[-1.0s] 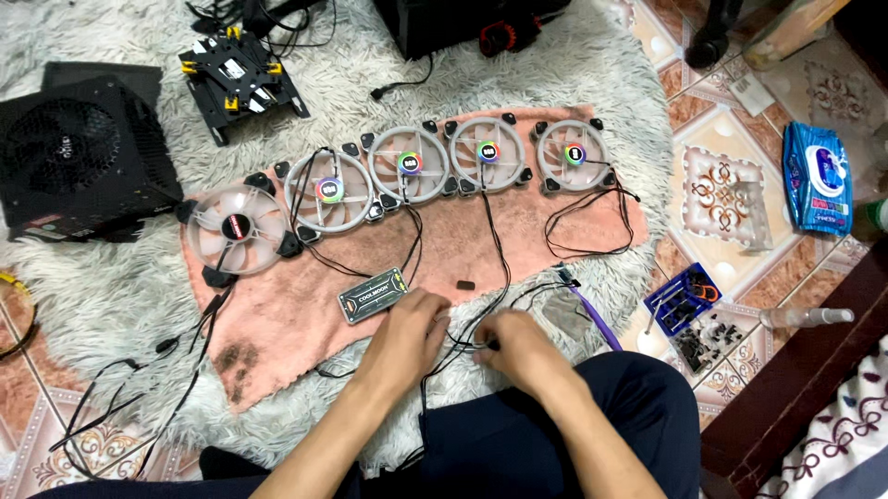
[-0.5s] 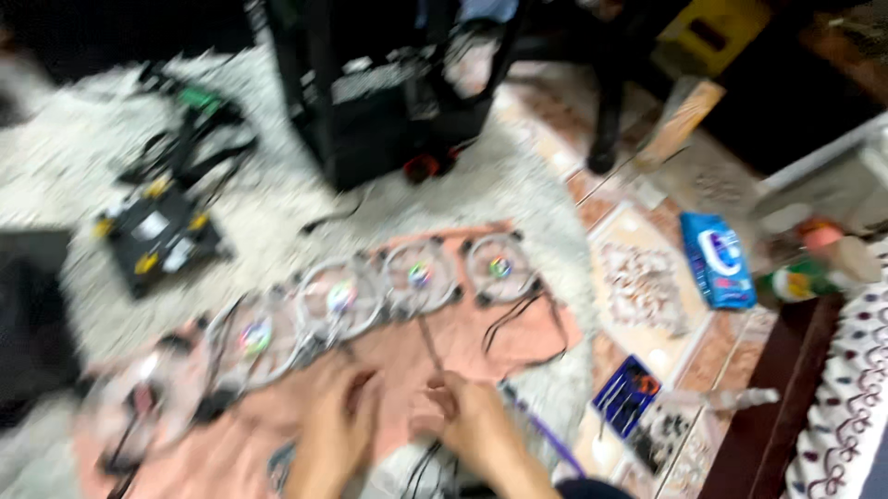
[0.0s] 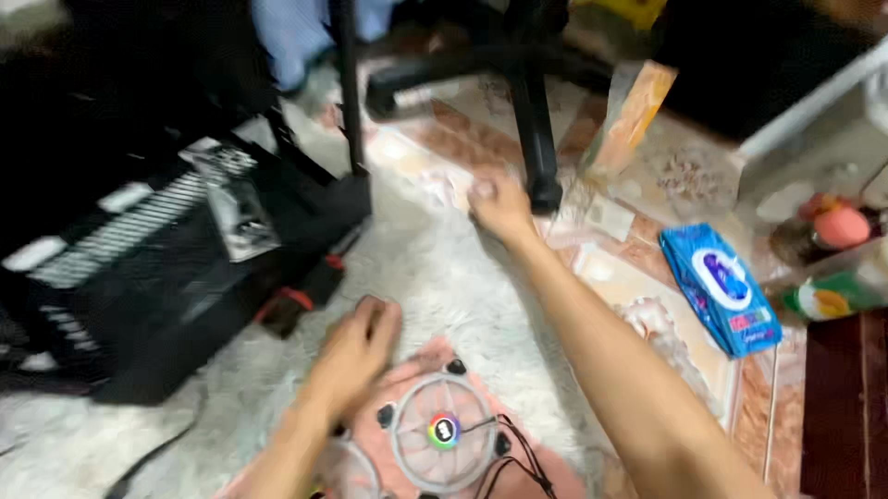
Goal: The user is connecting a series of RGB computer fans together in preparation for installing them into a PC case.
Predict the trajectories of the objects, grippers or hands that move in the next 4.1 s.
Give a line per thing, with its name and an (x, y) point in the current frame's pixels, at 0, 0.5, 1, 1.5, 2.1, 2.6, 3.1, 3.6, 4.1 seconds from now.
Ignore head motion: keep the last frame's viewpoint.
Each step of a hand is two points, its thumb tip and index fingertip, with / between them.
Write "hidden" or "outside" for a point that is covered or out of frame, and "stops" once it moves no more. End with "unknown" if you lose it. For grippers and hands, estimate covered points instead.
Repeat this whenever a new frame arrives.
left hand: (398, 318)/(393, 330) (383, 297)/(383, 315) (320, 344)/(341, 346) outside outside outside outside outside outside
right hand: (464, 188)/(476, 175) (447, 123)/(451, 131) (415, 278)/(417, 286) outside outside outside outside outside outside

